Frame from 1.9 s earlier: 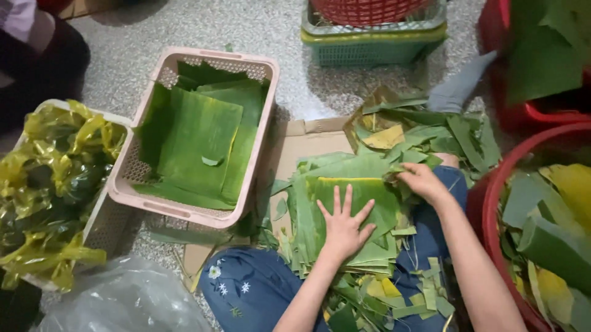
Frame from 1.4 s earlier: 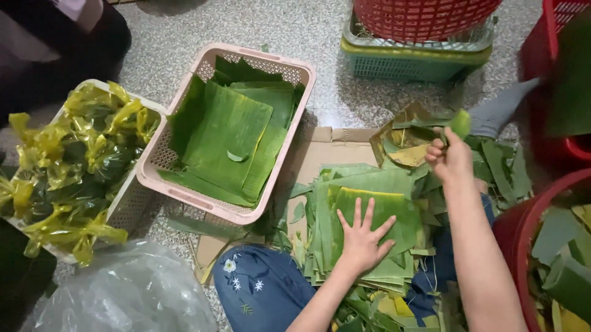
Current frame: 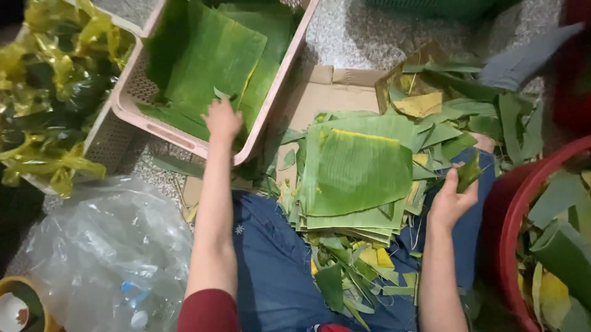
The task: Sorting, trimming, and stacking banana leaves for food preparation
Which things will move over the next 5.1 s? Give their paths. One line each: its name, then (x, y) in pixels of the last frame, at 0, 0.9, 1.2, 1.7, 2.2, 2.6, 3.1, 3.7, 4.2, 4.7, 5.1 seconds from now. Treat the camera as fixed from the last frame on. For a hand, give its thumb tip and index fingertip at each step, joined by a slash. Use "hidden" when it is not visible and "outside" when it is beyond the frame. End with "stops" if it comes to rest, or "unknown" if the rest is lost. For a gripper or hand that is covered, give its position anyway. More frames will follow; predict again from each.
small green leaf piece: (468, 172) (475, 171) (476, 167) (466, 174) (439, 194) (370, 235) (359, 257) (361, 162) (365, 160) (376, 171) (376, 171)
large square banana leaf sheet: (217, 63) (226, 54) (302, 121) (365, 171) (360, 162) (360, 162) (360, 162) (358, 152) (363, 150) (370, 163) (378, 170)
left hand: (240, 115)/(226, 100) (207, 79)/(204, 63) (258, 170)/(254, 153) (302, 200)/(306, 201) (290, 227)/(283, 206) (358, 250)/(356, 242) (358, 260)/(356, 255) (339, 166)/(333, 154) (354, 181)/(356, 170) (338, 182)/(345, 171) (331, 199)/(339, 185)
right hand: (454, 169)/(460, 162) (457, 169)/(464, 162) (458, 166)/(466, 161) (454, 173)/(461, 167) (422, 189)/(427, 176) (384, 253)/(389, 231) (375, 269)/(373, 244) (372, 145)/(377, 129) (389, 165)/(415, 145) (562, 265)/outside (554, 262)/(576, 240)

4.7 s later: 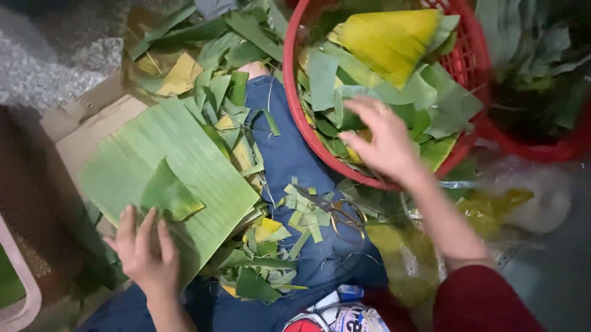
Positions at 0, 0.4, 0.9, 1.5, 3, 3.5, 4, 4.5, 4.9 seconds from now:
large square banana leaf sheet: (169, 184) (180, 197) stops
yellow banana leaf piece: (390, 41) (390, 41) (381, 32) (279, 232) (170, 183) (175, 194) stops
green-yellow banana leaf piece: hidden hidden hidden (391, 36) (391, 36) (377, 43) (382, 56) (272, 231) (278, 249)
left hand: (162, 225)/(154, 212) (162, 252)/(148, 238) (219, 263)/(211, 249) (262, 233)/(266, 215) (212, 186)/(197, 166) (209, 192)/(191, 169) (209, 200)/(181, 176) (237, 247)/(246, 222) (228, 267)/(237, 245)
right hand: (344, 137)/(346, 102) (355, 127)/(353, 101) (402, 44)/(409, 41) (350, 281)/(311, 263) (242, 107)/(237, 92) (394, 62)/(392, 3) (443, 70)/(438, 68) (327, 322)/(305, 282) (329, 252)/(327, 241)

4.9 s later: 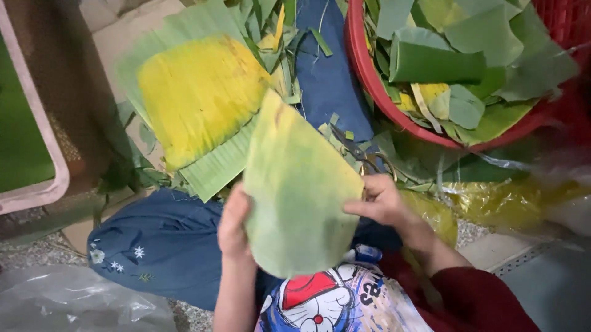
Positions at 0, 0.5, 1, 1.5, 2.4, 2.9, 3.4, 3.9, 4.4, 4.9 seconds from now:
green-yellow banana leaf piece: (297, 194) (289, 177) (309, 190) (299, 182) (308, 189) (306, 195) (310, 203) stops
gold-handled scissors: (362, 157) (356, 153) (384, 193) (376, 200) (369, 204) (366, 200) (366, 191) (363, 181) (365, 173) (370, 169)
left hand: (242, 201)/(255, 182) (273, 207)/(261, 183) (290, 224)/(286, 192) (274, 206)/(269, 184) (286, 219)/(279, 198) (278, 214)/(276, 192) (281, 217)/(278, 193) (279, 220)/(282, 197) (282, 216)/(285, 194) (281, 215)/(286, 192)
right hand: (347, 212)/(347, 200) (363, 166)/(366, 158) (379, 203)/(377, 187) (383, 196)/(354, 210) (381, 220)/(352, 209) (378, 212)/(352, 210) (378, 204)/(349, 203) (374, 196)/(347, 197) (371, 168)/(351, 190) (374, 177)/(362, 189)

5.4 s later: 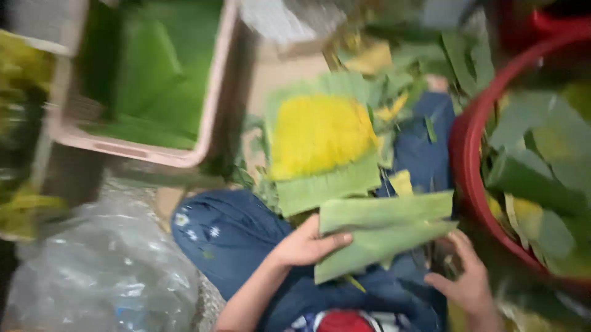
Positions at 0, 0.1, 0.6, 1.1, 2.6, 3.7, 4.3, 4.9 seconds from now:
green-yellow banana leaf piece: (383, 232) (391, 224) (329, 133) (320, 130) (322, 141) (321, 134) stops
dark green curled leaf piece: (534, 184) (534, 184) (534, 184) (534, 184) (534, 184) (534, 184) (530, 190) (528, 199)
long yellow leaf strip: hidden hidden hidden hidden (412, 120) (424, 101) stops
left hand: (343, 241)/(356, 224) (351, 234)/(363, 216) (265, 124)/(270, 112) (344, 163)/(345, 139) (347, 168)/(346, 142) (336, 166)/(335, 140) (337, 166)/(335, 141) (336, 157)/(338, 133)
right hand: (426, 280)/(444, 234) (410, 271)/(423, 241) (336, 169)/(326, 161) (341, 166)/(338, 167) (440, 124)/(443, 106) unknown

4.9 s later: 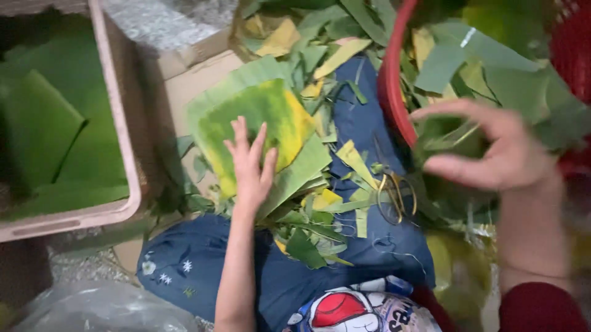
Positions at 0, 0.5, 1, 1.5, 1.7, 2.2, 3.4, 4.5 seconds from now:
dark green curled leaf piece: (457, 148) (277, 168) (266, 131) (252, 137) (240, 127) stops
broad green leaf piece: (579, 122) (579, 122) (579, 122) (579, 122) (579, 122) hidden (589, 56) (253, 146)
bunch of green and yellow leaf strips: hidden (475, 126) (475, 126) (475, 126) (460, 116) (510, 93) (486, 82) (486, 82)
left hand: (276, 152)/(270, 127) (246, 164)/(245, 156) (236, 146)/(222, 129) (264, 153)/(263, 144) (262, 153)/(261, 144) (260, 157)/(258, 143) (263, 156)/(257, 142) (221, 182)/(217, 169)
right hand: (425, 164)/(414, 113) (276, 161)/(277, 108) (270, 110)/(274, 73) (390, 122)/(393, 96) (434, 137)/(445, 89) (515, 98)/(518, 100) (577, 98)/(589, 99) (290, 119)/(296, 114)

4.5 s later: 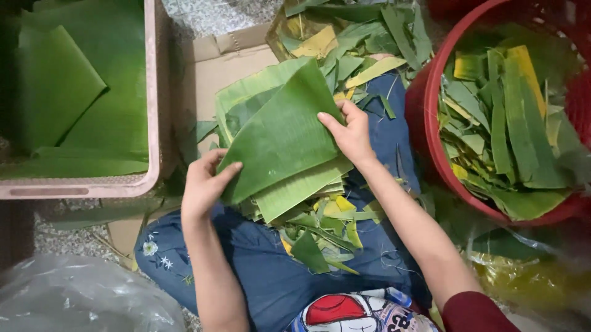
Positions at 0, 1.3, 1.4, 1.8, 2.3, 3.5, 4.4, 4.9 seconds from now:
broad green leaf piece: (282, 136) (286, 128) (288, 130) (291, 128) (281, 129) (313, 97) stops
green banana leaf sheet: (57, 85) (57, 85) (57, 85) (57, 85) (57, 85) outside (269, 154) (279, 136)
left hand: (241, 170)/(237, 155) (229, 216)/(230, 213) (219, 204)/(203, 193) (261, 145)/(224, 138) (253, 147)/(225, 142) (41, 161)/(18, 153) (266, 216)/(251, 197) (290, 157)/(294, 141)
right hand: (320, 115)/(326, 111) (254, 162)/(245, 132) (254, 162)/(246, 132) (271, 138)/(265, 114) (308, 117)/(327, 93) (338, 88)/(336, 78) (311, 148)/(308, 125) (317, 143)/(318, 120)

